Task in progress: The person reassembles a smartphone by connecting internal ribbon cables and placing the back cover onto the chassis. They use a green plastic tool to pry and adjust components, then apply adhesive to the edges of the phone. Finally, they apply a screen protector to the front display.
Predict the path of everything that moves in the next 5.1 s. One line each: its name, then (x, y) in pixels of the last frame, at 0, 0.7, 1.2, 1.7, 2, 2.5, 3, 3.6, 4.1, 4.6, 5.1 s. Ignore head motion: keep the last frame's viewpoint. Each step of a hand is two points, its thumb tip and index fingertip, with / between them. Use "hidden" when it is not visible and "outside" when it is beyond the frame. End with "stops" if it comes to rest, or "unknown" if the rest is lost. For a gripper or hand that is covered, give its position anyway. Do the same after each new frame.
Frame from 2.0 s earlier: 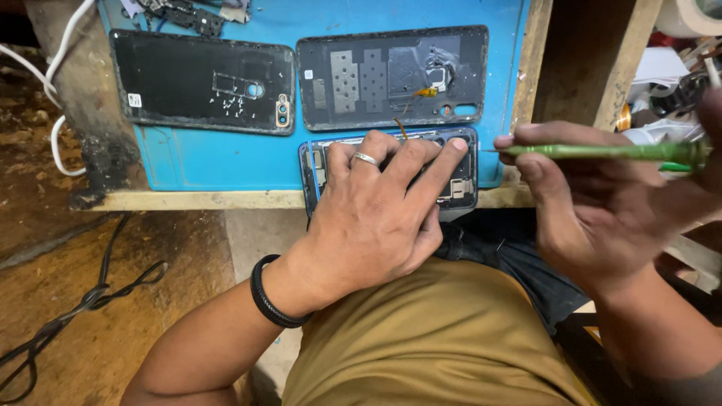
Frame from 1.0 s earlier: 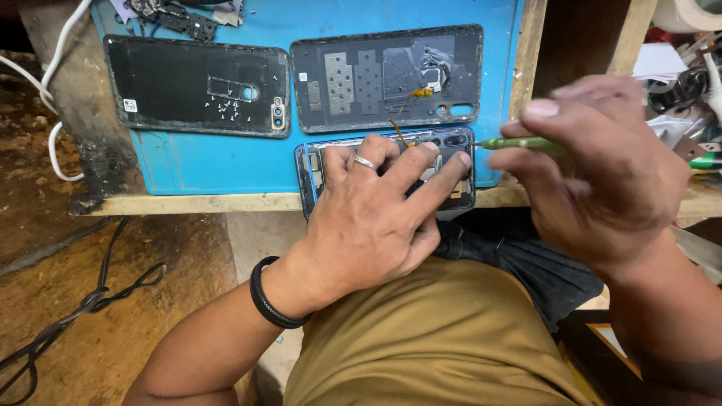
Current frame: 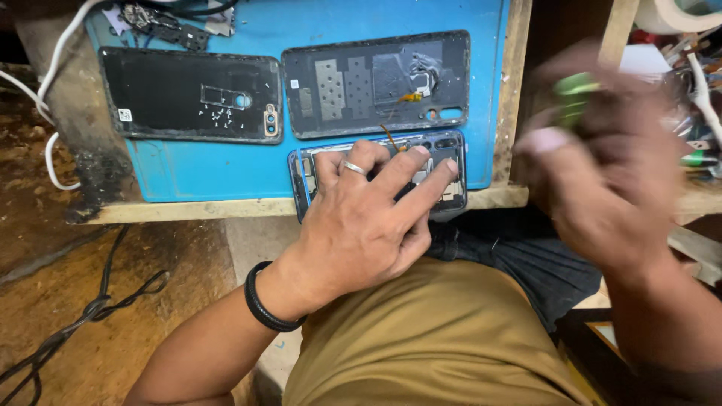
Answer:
green screwdriver: (572, 101) (458, 180) (457, 180) (509, 144) (492, 130) (491, 121) (491, 120) (489, 121) (488, 120) (605, 104) (549, 118)
left hand: (421, 219)/(450, 165) (417, 217)/(438, 165) (416, 215)/(439, 165) (388, 219)/(411, 183) (390, 224)/(410, 192) (390, 225)/(407, 196) (389, 224)/(405, 197) (388, 224)/(403, 199) (386, 224)/(405, 197) (387, 225)/(400, 198) (394, 220)/(401, 204)
right hand: (513, 142)/(520, 103) (472, 193)/(462, 163) (470, 192)/(461, 165) (493, 173)/(484, 134) (483, 163)/(471, 147) (477, 161)/(474, 152) (473, 144)/(472, 157) (456, 149)/(457, 153) (466, 154)/(470, 158) (620, 91)/(588, 93) (506, 132)/(588, 82)

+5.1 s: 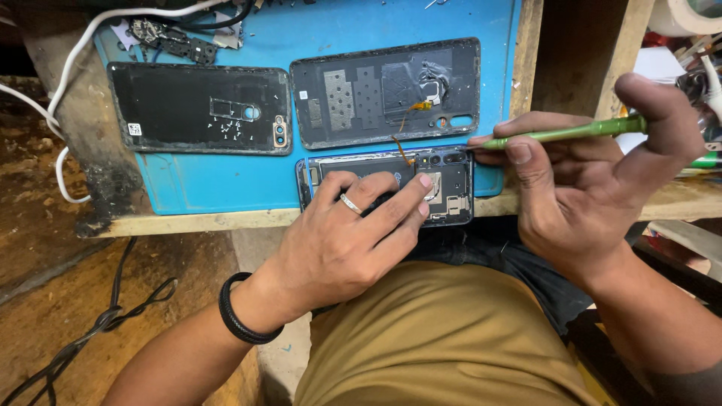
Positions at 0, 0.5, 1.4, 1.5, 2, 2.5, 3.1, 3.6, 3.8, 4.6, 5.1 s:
green screwdriver: (564, 133) (526, 150) (572, 143) (555, 127) (530, 121) (523, 136) (510, 133) (508, 130) (508, 133) (493, 158) (466, 168)
open smartphone chassis: (385, 189) (383, 192) (385, 205) stops
grey back cover with orange ribbon cable: (385, 94) (385, 94) (397, 84) (396, 84) (386, 89) stops
left hand: (405, 232)/(411, 215) (416, 235)/(418, 210) (376, 146)/(373, 109) (375, 146)/(373, 112) (373, 147)/(369, 115) (406, 205)/(396, 191) (412, 209)/(409, 188) stops
right hand: (518, 144)/(606, 99) (505, 158)/(535, 116) (520, 153)/(621, 105) (517, 143)/(624, 92) (500, 126)/(580, 84) (494, 145)/(573, 99) (483, 137)/(554, 108) (481, 134)/(551, 106) (484, 137)/(551, 107) (462, 158)/(508, 130) (441, 179)/(467, 140)

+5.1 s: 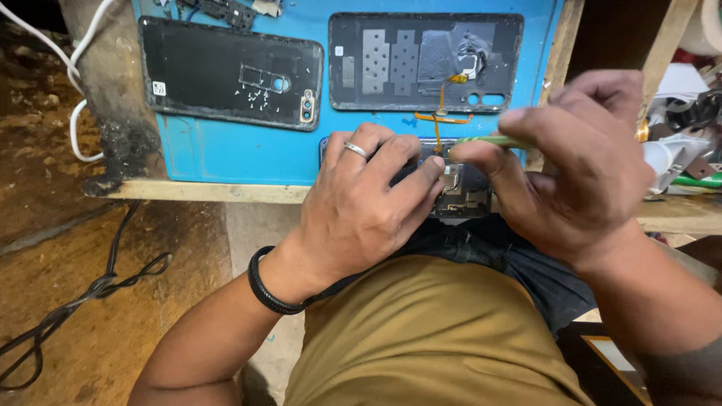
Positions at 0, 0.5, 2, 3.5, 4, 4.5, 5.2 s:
green screwdriver: (505, 141) (494, 132) (642, 104) (520, 95) (464, 126) stops
left hand: (438, 186)/(437, 162) (436, 188)/(435, 164) (432, 218)/(439, 168) stops
right hand: (473, 154)/(515, 107) (463, 139)/(485, 93) (621, 106)/(602, 110) (506, 132)/(510, 116) (470, 150)/(472, 124) (472, 142)/(474, 121) (472, 142)/(476, 123)

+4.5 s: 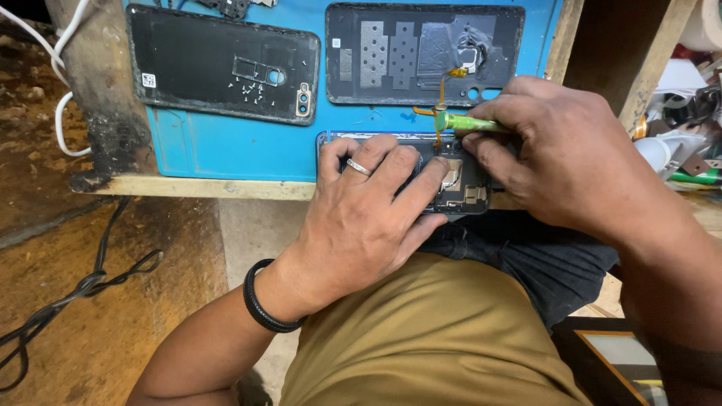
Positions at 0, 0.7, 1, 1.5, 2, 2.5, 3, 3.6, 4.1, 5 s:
green screwdriver: (470, 123) (472, 126) (474, 128) (476, 129) (595, 110) (565, 123) (544, 126) hidden hidden hidden
open smartphone chassis: (404, 173) (407, 172) (407, 176) (408, 179) (406, 182) (405, 179) (408, 173) (414, 180) (416, 179) (410, 212)
left hand: (439, 221)/(441, 166) (439, 222)/(442, 164) (438, 223)/(442, 167) (440, 225)/(447, 170) (440, 228)/(447, 171) (440, 227)/(447, 169) (440, 223)/(447, 163) (446, 227)/(453, 169) (447, 224)/(458, 164) (448, 248)/(442, 196)
right hand: (474, 142)/(476, 121) (474, 142)/(478, 123) (477, 144)/(476, 122) (476, 145)/(476, 121) (546, 116)/(591, 81) (520, 122)/(623, 62) (504, 136)/(589, 69) (500, 155)/(532, 116) (504, 161)/(519, 116) (515, 179)/(499, 171)

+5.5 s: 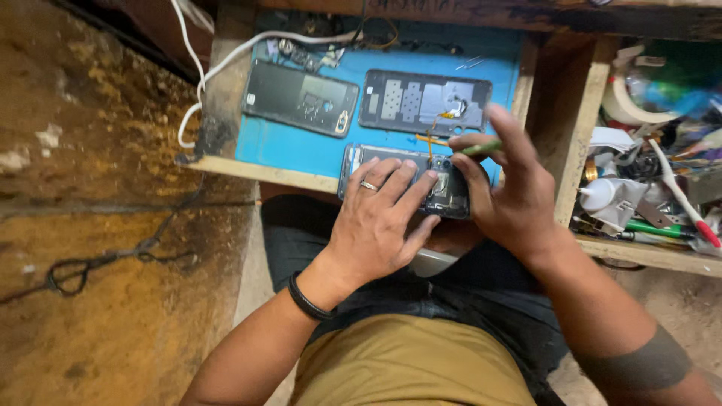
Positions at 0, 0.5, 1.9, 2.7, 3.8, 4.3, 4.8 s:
green screwdriver: (482, 148) (592, 165) hidden (641, 143) stops
open smartphone chassis: (405, 182) (409, 172) (434, 163) (426, 156) (422, 170) stops
white glue tube: (609, 197) (609, 197) (609, 197) (648, 184) hidden hidden (546, 154)
left hand: (434, 220)/(432, 173) (433, 212)/(431, 166) (407, 202)/(404, 156) (370, 164)/(361, 151) (364, 170)/(351, 173) (302, 145)/(291, 141) (356, 134)/(349, 124)
right hand: (459, 160)/(500, 111) (552, 166)/(677, 148) (682, 179)/(699, 165) (649, 203)/(646, 175) (449, 213)/(455, 176) (454, 213)/(460, 180) (528, 165)/(546, 139)

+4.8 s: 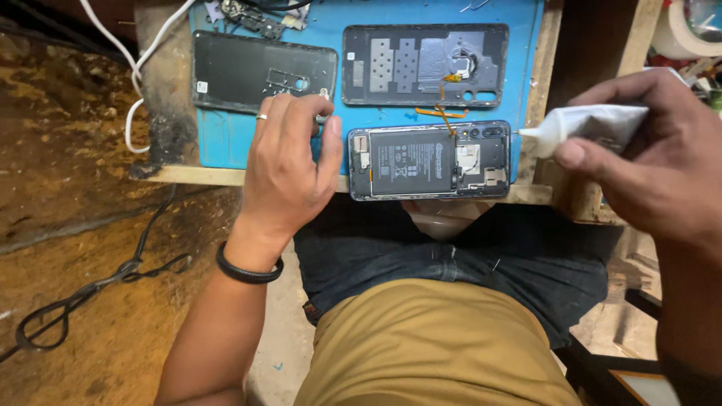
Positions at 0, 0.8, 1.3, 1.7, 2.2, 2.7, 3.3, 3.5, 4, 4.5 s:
white glue tube: (589, 127) (532, 101) (534, 99) (542, 98) (554, 98) (565, 107) (567, 134) (568, 142) (560, 175) (557, 193)
left hand: (339, 122)/(327, 110) (398, 204)/(379, 113) (400, 204)/(378, 117) stops
right hand: (564, 144)/(586, 103) (507, 118)/(531, 91) (513, 118)/(544, 95) (520, 114)/(536, 87) (531, 112)/(561, 92) (547, 117)/(570, 108) (553, 145)/(574, 135) (550, 155)/(578, 144) (540, 188)/(577, 179) (537, 202)/(567, 194)

